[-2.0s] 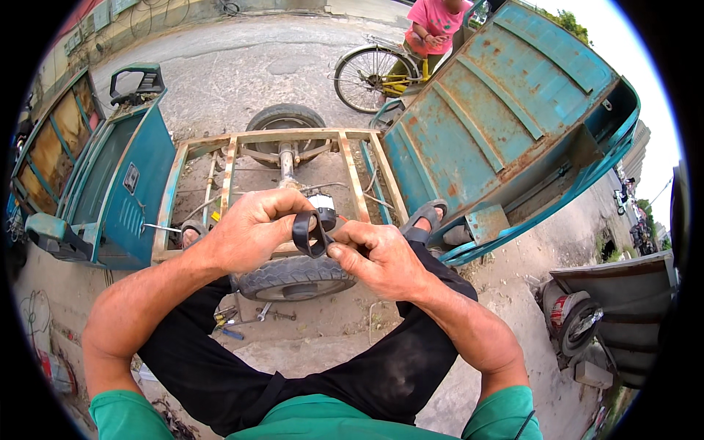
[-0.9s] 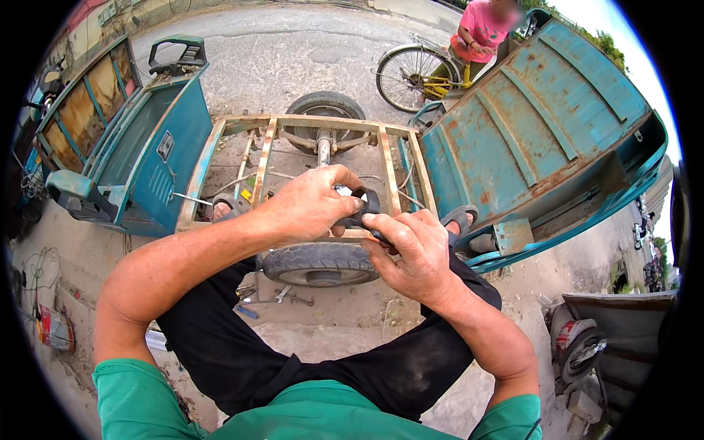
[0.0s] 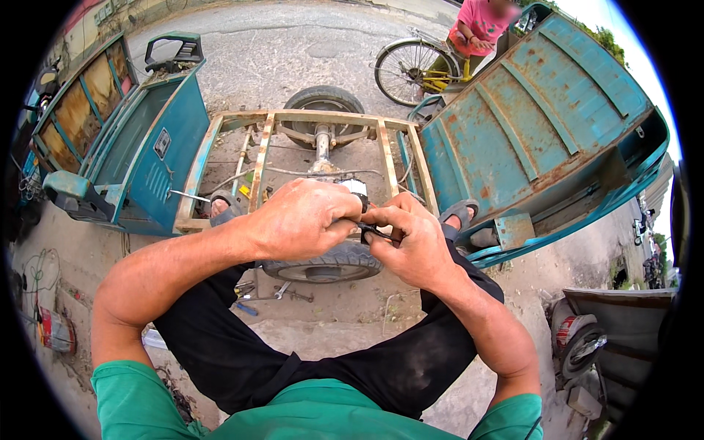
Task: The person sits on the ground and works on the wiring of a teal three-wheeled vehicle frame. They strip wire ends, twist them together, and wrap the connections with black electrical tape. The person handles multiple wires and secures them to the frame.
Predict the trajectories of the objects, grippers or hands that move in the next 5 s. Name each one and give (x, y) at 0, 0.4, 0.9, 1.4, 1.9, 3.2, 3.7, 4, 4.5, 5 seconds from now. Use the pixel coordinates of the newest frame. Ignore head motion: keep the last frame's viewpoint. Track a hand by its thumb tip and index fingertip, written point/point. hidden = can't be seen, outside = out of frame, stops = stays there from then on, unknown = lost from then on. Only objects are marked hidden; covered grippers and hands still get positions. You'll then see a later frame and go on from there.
black electrical tape roll: (364, 234) (363, 249) (373, 244) (376, 246) (407, 213) (393, 214) (377, 221) (361, 240) (359, 245) (390, 237)
orange and black wire bundle with white connector: (374, 230) (377, 236) (386, 230) (370, 225) (397, 237) (388, 242) (387, 244) (355, 226) (366, 227) (376, 237)
left hand: (346, 228)/(352, 218) (351, 226)/(354, 218) (352, 226)/(360, 214) (355, 230)/(361, 221) (359, 220)/(365, 213) (359, 234)/(360, 225) (361, 226)/(369, 216) (351, 223)/(354, 217) (347, 225)/(349, 222) (355, 219)/(365, 213)
right hand: (374, 239)/(369, 217) (376, 250)/(370, 219) (382, 243)/(378, 219) (389, 239)/(380, 223) (406, 201)/(402, 200) (387, 203)/(380, 209) (381, 216)/(375, 198) (368, 225)/(365, 213) (370, 242)/(365, 205) (384, 221)/(396, 210)

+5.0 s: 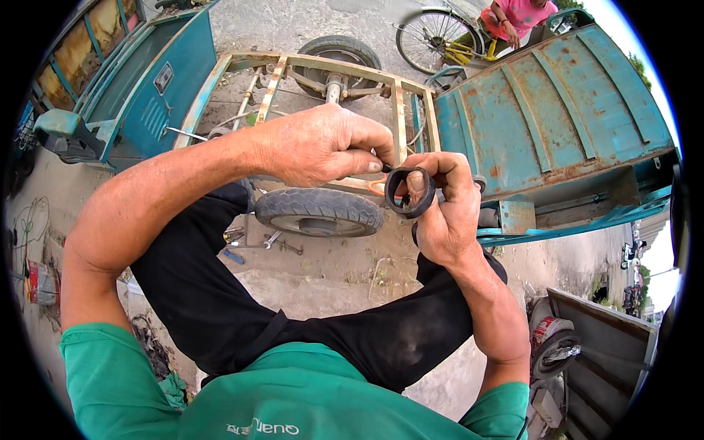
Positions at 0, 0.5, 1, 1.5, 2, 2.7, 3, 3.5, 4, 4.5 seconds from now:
black electrical tape roll: (409, 191) (387, 170) (384, 168) (376, 149) (377, 153) (377, 159) (352, 151) (368, 147) (423, 297) (344, 156)
orange and black wire bundle with white connector: (394, 189) (393, 203) (389, 198) (385, 183) (374, 181) (390, 152) (367, 131) (397, 113) (403, 142) (394, 170)
left hand: (373, 165)/(384, 161) (365, 171)/(381, 165) (357, 175)/(361, 167) (349, 157)/(343, 147) (363, 184)/(360, 174) (403, 132)/(385, 89) (365, 192)/(377, 153) (385, 161)/(364, 146) (427, 327)/(411, 284) (357, 175)/(352, 161)
right hand: (406, 173)/(419, 163) (389, 179)/(383, 159) (396, 169)/(407, 145) (410, 170)/(420, 162) (369, 191)/(387, 172) (388, 167)/(393, 155) (370, 160)/(372, 145) (385, 129)/(380, 135) (405, 118)/(401, 123) (383, 159)/(388, 161)

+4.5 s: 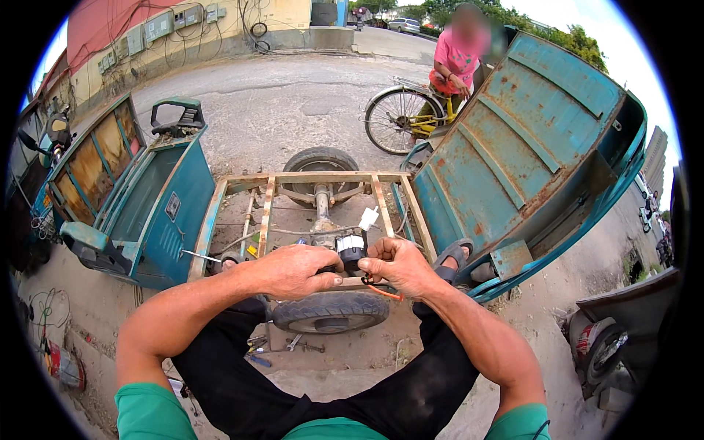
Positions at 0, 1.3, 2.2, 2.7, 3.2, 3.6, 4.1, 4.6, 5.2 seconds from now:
orange and black wire bundle with white connector: (371, 269) (345, 273) (359, 269) (331, 291) (319, 291) (322, 289) (325, 287) (323, 281) (325, 243)
left hand: (339, 282)/(336, 271) (337, 281)/(339, 277) (354, 276)/(357, 270) (311, 275)/(311, 266) (307, 276)/(309, 266) (290, 283)/(293, 272) (307, 271)/(305, 263) (301, 261)/(301, 255) (307, 210)/(308, 205)
right hand: (359, 264)/(366, 263) (346, 293)/(348, 284) (354, 287)/(355, 278) (386, 266)/(391, 244) (398, 283)/(398, 269) (168, 269)/(153, 230) (419, 287)/(420, 276) (394, 284)/(393, 270) (392, 260)/(391, 241)

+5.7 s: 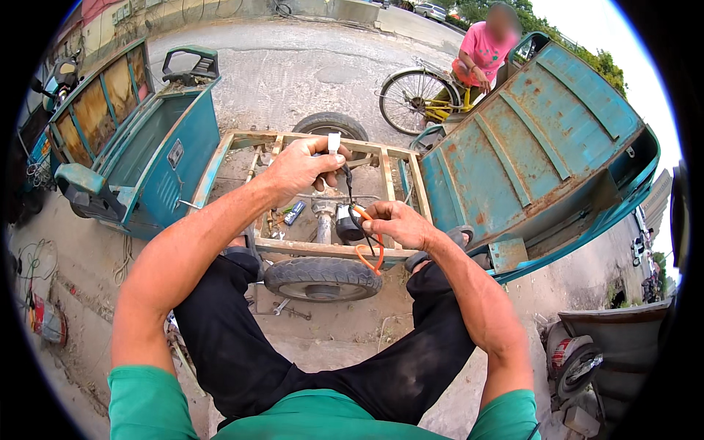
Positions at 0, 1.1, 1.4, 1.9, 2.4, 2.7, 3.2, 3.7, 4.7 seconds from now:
black electrical tape roll: hidden (355, 227) (356, 222) (342, 216) (329, 206) (321, 200) (309, 189) (319, 181) hidden
orange and black wire bundle with white connector: (356, 207) (374, 232) (374, 216) (363, 208) (370, 209) (369, 226) (373, 214) (377, 221) (386, 217)
left hand: (341, 159)/(346, 159) (369, 219)/(360, 210) (361, 226)/(360, 216) (338, 227)/(342, 216) (330, 203)/(332, 199) (326, 211)/(329, 206) (318, 207)/(323, 190) (344, 194)/(346, 187) (355, 187)/(358, 186)
right hand: (364, 226)/(365, 225) (368, 206)/(372, 203) (373, 205)/(374, 208) (356, 207)/(362, 205) (367, 214)/(366, 224) (367, 232)/(371, 239) (368, 214)/(373, 232) (366, 214)/(367, 227) (380, 205)/(371, 213)

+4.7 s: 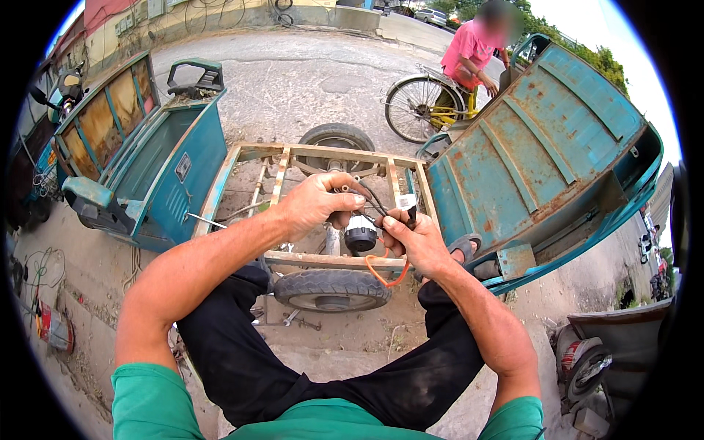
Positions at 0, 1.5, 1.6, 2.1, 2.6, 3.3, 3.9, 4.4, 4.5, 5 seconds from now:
orange and black wire bundle with white connector: (393, 229) (385, 236) (384, 236) (382, 245) (382, 258) (370, 239) (372, 234) (366, 226) (358, 229) (363, 246)
left hand: (361, 201)/(363, 199) (355, 208)/(356, 201) (352, 212)/(356, 197) (365, 241)/(383, 217) (376, 257)/(384, 247) (352, 212)/(350, 212) (346, 213)/(344, 210) (335, 216)/(334, 221) (334, 216)/(332, 220) (335, 228)/(330, 230)
right hand: (386, 218)/(377, 226) (379, 231)/(378, 239) (378, 230)/(378, 239) (373, 239)/(376, 248) (373, 244)/(376, 248) (365, 239)/(369, 252) (367, 234)/(372, 251) (363, 230)/(363, 236) (361, 232)/(362, 239) (360, 259)/(362, 254)

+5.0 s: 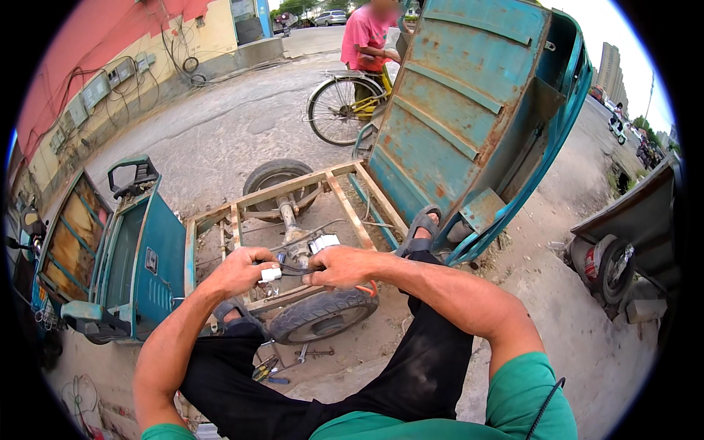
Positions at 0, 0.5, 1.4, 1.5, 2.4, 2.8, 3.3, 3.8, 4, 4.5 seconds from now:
orange and black wire bundle with white connector: (308, 272) (320, 270) (321, 285) (323, 283) (314, 271) (313, 275) (320, 253) (320, 249) (320, 252) (315, 253)
left hand: (276, 267)/(275, 270) (276, 263)/(276, 265) (279, 275)/(278, 275) (280, 275)/(279, 274) (272, 260)/(272, 263) (271, 251)/(269, 254) (257, 241)/(262, 238) (280, 256)/(284, 244) (278, 255)/(281, 239) (272, 250)/(277, 232)
right hand: (306, 286)/(313, 279) (405, 145)/(385, 152) (376, 134)/(341, 150) (396, 122)/(359, 132) (310, 265)/(313, 270) (306, 269)/(314, 277) (314, 236)/(316, 248) (314, 229)/(316, 240) (314, 232)/(316, 243) (307, 241)/(310, 242)

